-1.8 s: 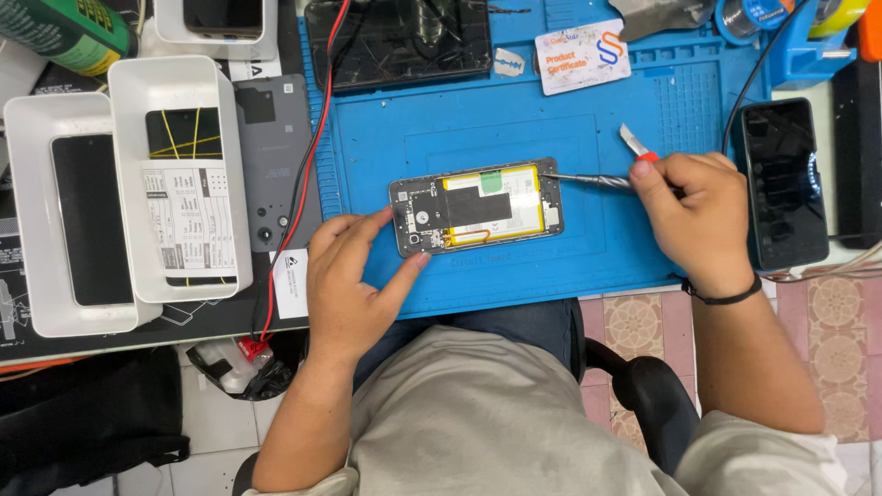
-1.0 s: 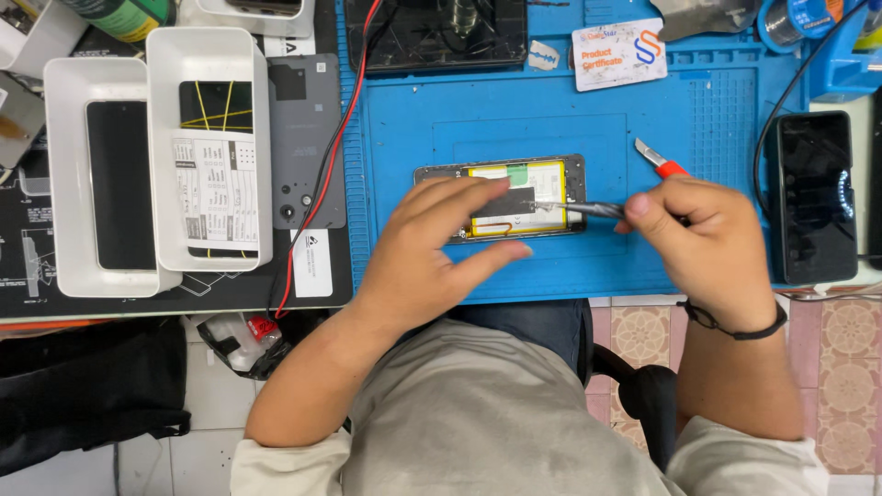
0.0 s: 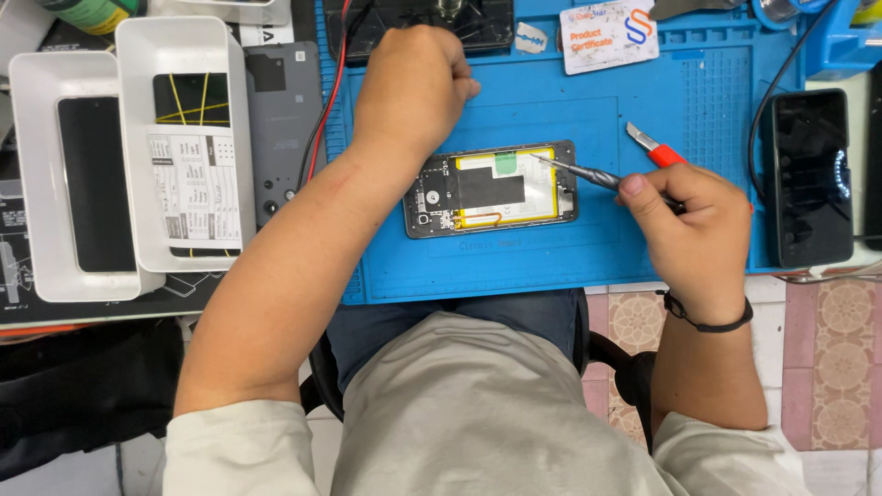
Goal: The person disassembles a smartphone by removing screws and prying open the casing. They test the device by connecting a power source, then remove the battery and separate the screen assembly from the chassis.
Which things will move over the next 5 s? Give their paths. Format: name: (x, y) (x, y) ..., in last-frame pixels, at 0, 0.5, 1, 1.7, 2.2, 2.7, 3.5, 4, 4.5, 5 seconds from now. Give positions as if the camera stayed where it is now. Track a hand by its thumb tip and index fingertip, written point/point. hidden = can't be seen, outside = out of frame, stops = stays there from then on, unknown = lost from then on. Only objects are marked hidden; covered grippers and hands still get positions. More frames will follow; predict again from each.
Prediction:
silver precision screwdriver: (604, 179) (618, 190) (620, 203) (620, 203) (618, 190) (615, 224) (581, 227) (584, 221) (597, 221) (660, 212)
red utility knife: (668, 158) (668, 158) (720, 138) (768, 108) (694, 126) stops
opened smartphone with exposed battery: (491, 189) (491, 189) (491, 189) (491, 189) (492, 186) (481, 202) (479, 202) (479, 202) (528, 197) (497, 203)
left hand: (473, 87)/(462, 80) (446, 65)/(459, 47) (420, 101)/(421, 83) (403, 187)/(391, 170) (489, 229)/(475, 171) (529, 208)/(520, 146) unknown
right hand: (624, 181)/(633, 195) (626, 208)/(637, 211) (710, 153)/(729, 138) (764, 133)/(802, 79) (618, 215)/(633, 197) (634, 227)/(642, 215) (603, 245)/(597, 204) (604, 232)/(587, 180) (622, 233)/(621, 199) (672, 210)/(686, 189)

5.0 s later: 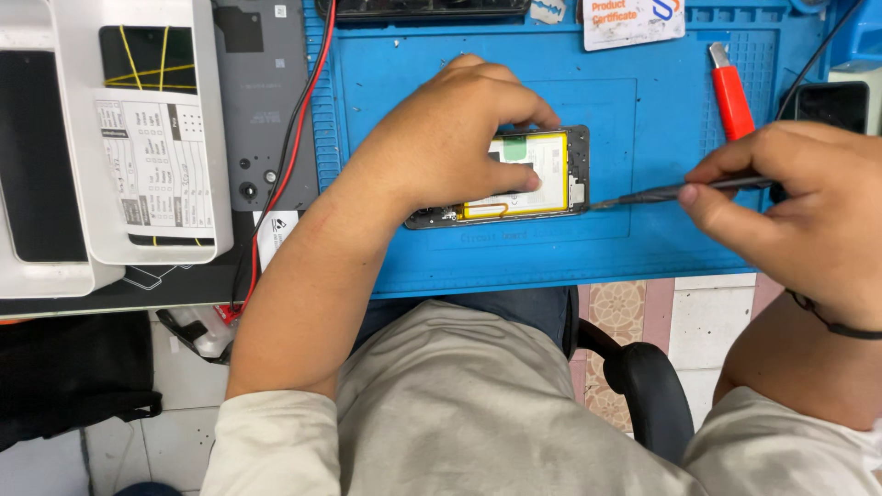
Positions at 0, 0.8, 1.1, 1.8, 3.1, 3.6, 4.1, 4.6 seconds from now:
silver precision screwdriver: (673, 193) (610, 206) (616, 200) (627, 205) (598, 167) stops
right hand: (686, 190)/(703, 169) (646, 230)/(682, 218) (642, 215)/(622, 163) (646, 223)/(638, 179) (627, 174)/(695, 169) (630, 178)/(635, 140) (635, 171)/(598, 120) (639, 178)/(608, 131)

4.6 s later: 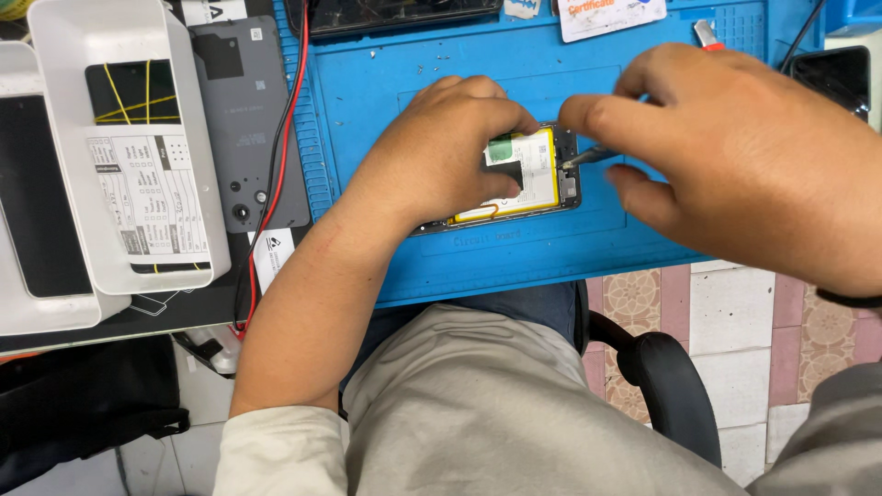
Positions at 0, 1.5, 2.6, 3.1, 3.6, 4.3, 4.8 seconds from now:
silver precision screwdriver: (590, 157) (677, 134) (672, 130) (678, 129) (679, 127) (689, 131) (681, 130)
left hand: (509, 197)/(532, 132) (577, 171)/(666, 103) (556, 165)/(639, 97) (573, 173)/(645, 121) (566, 169)/(645, 114) (593, 185)/(668, 152) (573, 176)/(620, 133)
right hand: (624, 171)/(588, 128) (700, 132)/(716, 134) (694, 129)/(710, 134) (701, 129)/(720, 132) (703, 125)/(722, 127) (710, 122)/(731, 126) (702, 128)/(719, 131)

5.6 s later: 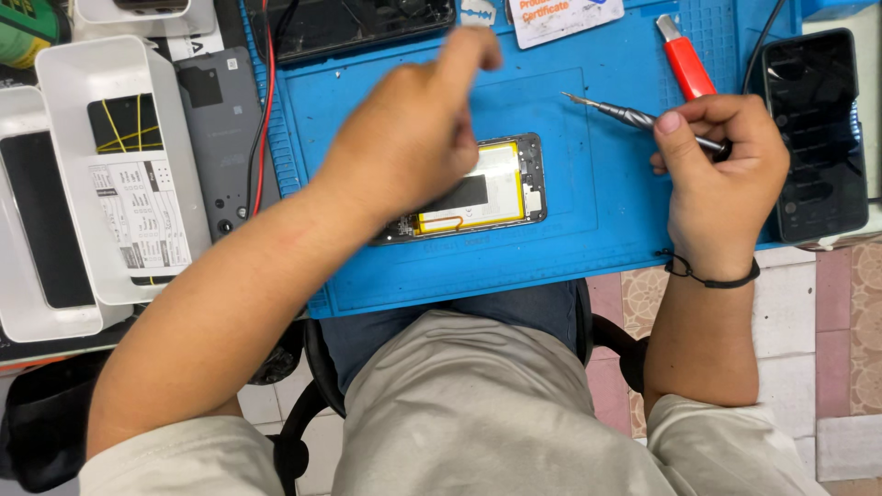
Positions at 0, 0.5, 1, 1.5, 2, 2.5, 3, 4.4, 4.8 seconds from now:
silver precision screwdriver: (642, 121) (632, 122) (624, 140) (628, 157) (635, 137) (635, 138) (629, 134) stops
left hand: (460, 130)/(483, 61) (353, 73)/(357, 31) (493, 185)/(508, 142) (550, 169)/(584, 125) (544, 163)/(581, 118) (541, 176)/(581, 125) (497, 137)/(524, 75) (544, 134)/(567, 102) (543, 133)/(568, 100)
right hand: (661, 117)/(680, 120) (653, 118)/(672, 121) (644, 132)/(668, 133) (646, 152)/(668, 152) (652, 130)/(675, 135) (651, 131)/(673, 138) stops

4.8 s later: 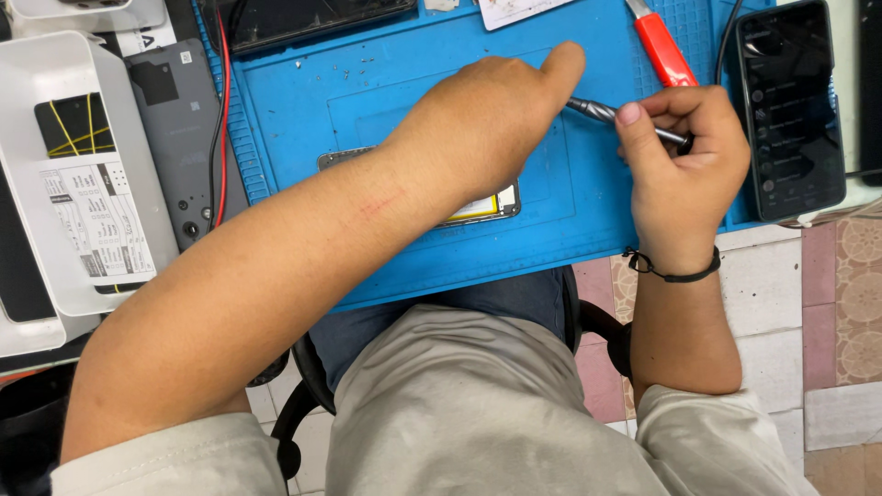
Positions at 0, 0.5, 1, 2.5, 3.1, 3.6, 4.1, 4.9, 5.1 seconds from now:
silver precision screwdriver: (606, 113) (609, 114) (600, 115) (504, 143) (473, 146) (495, 141) (559, 140) (604, 142) (606, 144)
opened smartphone with exposed battery: (475, 205) (475, 205) (475, 205) (459, 182) (453, 189) (452, 189) (343, 180) stops
left hand: (517, 120)/(539, 84) (451, 110)/(471, 46) (309, 70)/(294, 35) (492, 208)/(475, 104) (488, 209)/(468, 132) (489, 205)/(468, 133) (478, 162)/(488, 119) (509, 140)/(522, 103) (506, 134)/(516, 103)
right hand: (624, 112)/(646, 122) (624, 109)/(647, 117) (619, 111)/(643, 117) (510, 133)/(536, 116) (485, 145)/(468, 109) (507, 148)/(482, 105) (579, 146)/(590, 109) (623, 144)/(645, 135) (624, 144)/(648, 137)

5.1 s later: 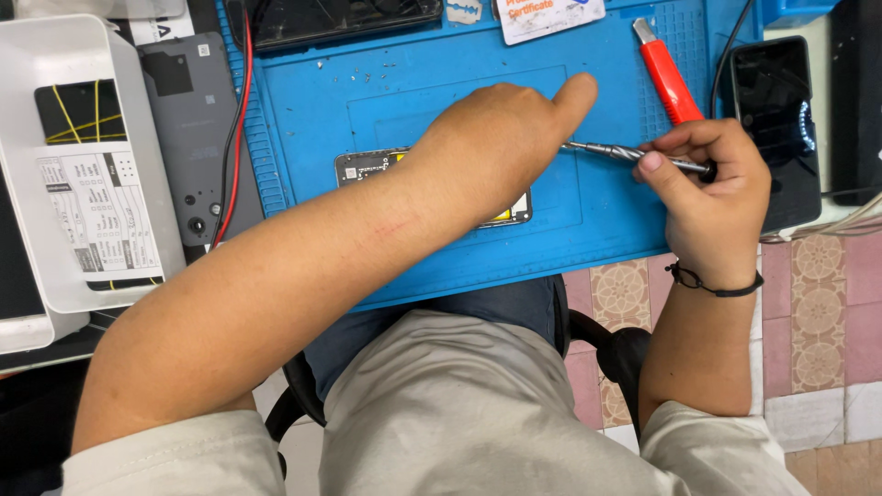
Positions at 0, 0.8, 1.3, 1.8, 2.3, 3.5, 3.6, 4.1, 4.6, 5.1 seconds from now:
silver precision screwdriver: (627, 154) (632, 152) (626, 152) (635, 151) (622, 177) (635, 164) stops
left hand: (535, 138)/(550, 108) (535, 139)/(552, 110) (435, 93)/(462, 29) (360, 67)/(353, 53) (527, 204)/(560, 142) (547, 195)/(588, 169) (552, 196)/(590, 168) (558, 180)/(573, 154) (544, 178)/(573, 144) (384, 90)/(387, 59)

